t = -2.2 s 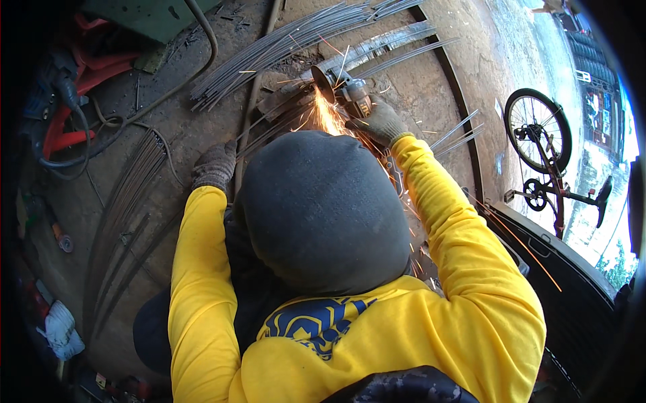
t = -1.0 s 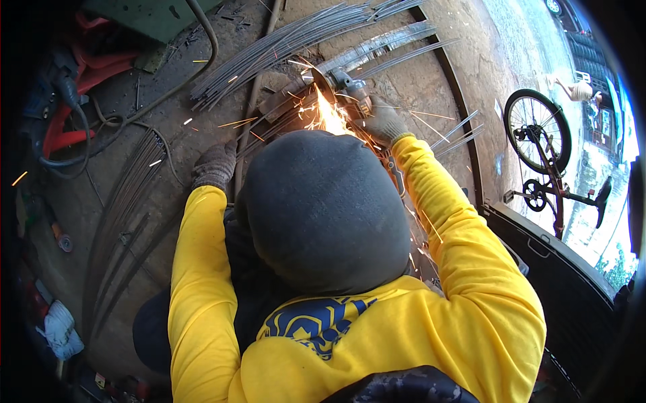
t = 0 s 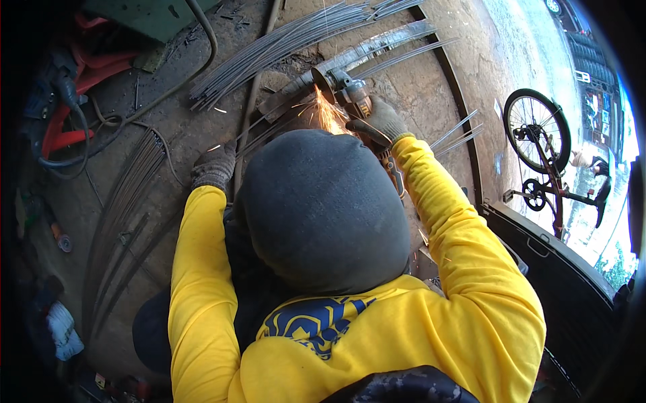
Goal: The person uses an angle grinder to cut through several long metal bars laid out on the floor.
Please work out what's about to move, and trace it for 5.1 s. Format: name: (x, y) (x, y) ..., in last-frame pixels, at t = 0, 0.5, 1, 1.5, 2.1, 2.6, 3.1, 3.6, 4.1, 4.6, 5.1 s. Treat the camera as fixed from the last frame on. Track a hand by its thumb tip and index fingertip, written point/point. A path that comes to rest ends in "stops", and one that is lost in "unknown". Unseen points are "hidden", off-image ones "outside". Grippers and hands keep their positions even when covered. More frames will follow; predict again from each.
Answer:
angle grinder: (356, 101) (358, 100) (358, 101) (360, 100) (359, 102) (357, 102) (356, 102) (369, 106) (372, 106) (374, 107) (376, 112)
thin metal rod: (306, 87) (308, 86) (307, 85) (311, 85) (308, 86) (307, 86) (308, 85) (320, 73) (329, 63) (322, 36) (322, 36)
left hand: (233, 138)/(222, 149) (233, 139)/(222, 149) (234, 139)/(224, 149) (238, 136)/(226, 148) (235, 138)/(224, 150) (235, 138)/(223, 148) (233, 138)/(223, 149) (245, 123)/(229, 136) (247, 118)/(232, 129) (226, 144)/(217, 136) (249, 119)/(239, 117)
right hand: (350, 126)/(367, 101) (351, 125)/(366, 101) (351, 125)/(366, 103) (353, 124)/(369, 102) (352, 128)/(369, 107) (350, 127)/(369, 104) (348, 127)/(364, 107) (357, 129)/(374, 111) (359, 130)/(376, 111) (360, 130)/(377, 112) (362, 134)/(380, 116)

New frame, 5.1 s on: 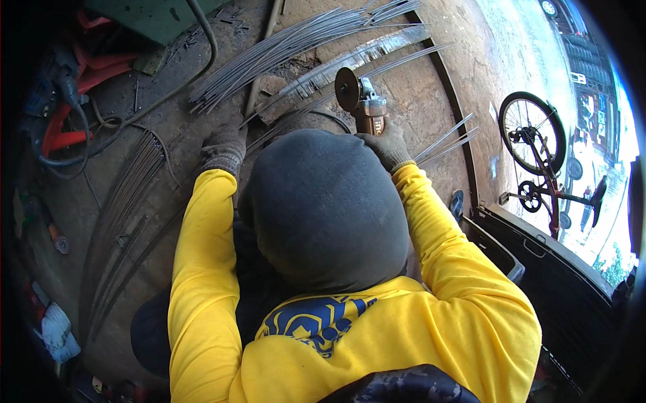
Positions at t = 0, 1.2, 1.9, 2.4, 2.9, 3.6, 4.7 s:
angle grinder: (369, 115) (362, 118) (361, 121) (361, 121) (360, 121) (360, 120) (351, 110)
thin metal rod: hidden (286, 113) (299, 89) (300, 87) (300, 86) (302, 85) (295, 94)
left hand: (244, 124)/(234, 122) (204, 164)/(197, 164) (214, 150)/(205, 155) (216, 147)/(205, 153) (216, 145)/(204, 154) (217, 146)/(206, 154) (221, 144)/(210, 154)
right hand: (356, 138)/(374, 119) (349, 138)/(367, 121) (349, 141)/(367, 123) (350, 141)/(367, 124) (349, 141)/(366, 125) (349, 141)/(366, 124) (344, 133)/(358, 113)

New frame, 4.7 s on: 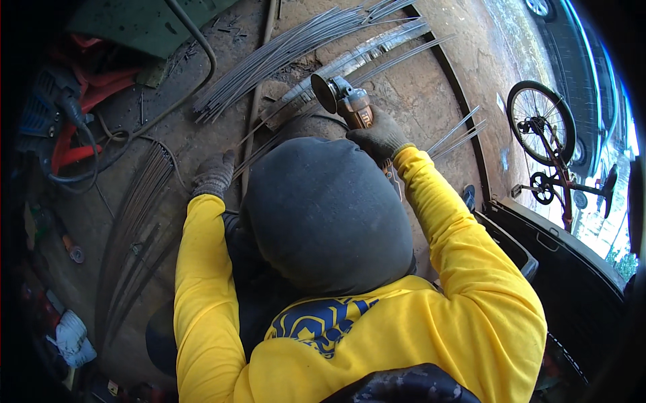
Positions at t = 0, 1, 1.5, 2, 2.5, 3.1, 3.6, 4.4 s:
angle grinder: (356, 111) (346, 106) (344, 105) (360, 107) (356, 108) stops
left hand: (230, 150)/(221, 160) (232, 150)/(221, 159) (230, 151)/(220, 160) (241, 145)/(231, 155) stops
right hand: (350, 134)/(363, 113) (340, 131)/(355, 108) (339, 129)/(351, 108) (352, 131)/(366, 112) (350, 132)/(365, 111) (348, 131)/(363, 107) stops

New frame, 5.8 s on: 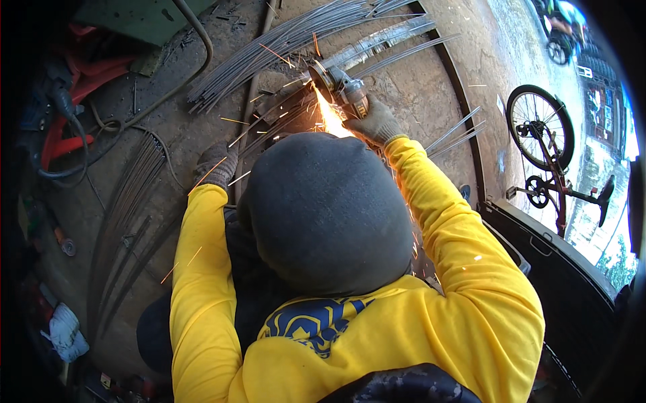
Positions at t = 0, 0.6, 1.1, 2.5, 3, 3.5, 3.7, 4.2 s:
angle grinder: (352, 98) (355, 103) (354, 100) (354, 103) (354, 99) (371, 103) (373, 106) hidden
thin metal rod: (306, 85) (306, 86) (307, 85) (307, 85) (306, 84) (323, 61) (324, 48) (324, 48)
left hand: (236, 140)/(225, 150) (236, 137)/(226, 148) (237, 136)/(227, 148) (238, 138)/(227, 149) (237, 139)/(227, 148) (249, 127)/(238, 123) (221, 153)/(214, 148) (243, 130)/(235, 128)
right hand: (346, 124)/(362, 99) (347, 127)/(362, 99) (347, 125)/(363, 98) (348, 126)/(361, 101) (346, 123)/(362, 100) (357, 124)/(375, 104) (360, 126)/(378, 108) unknown

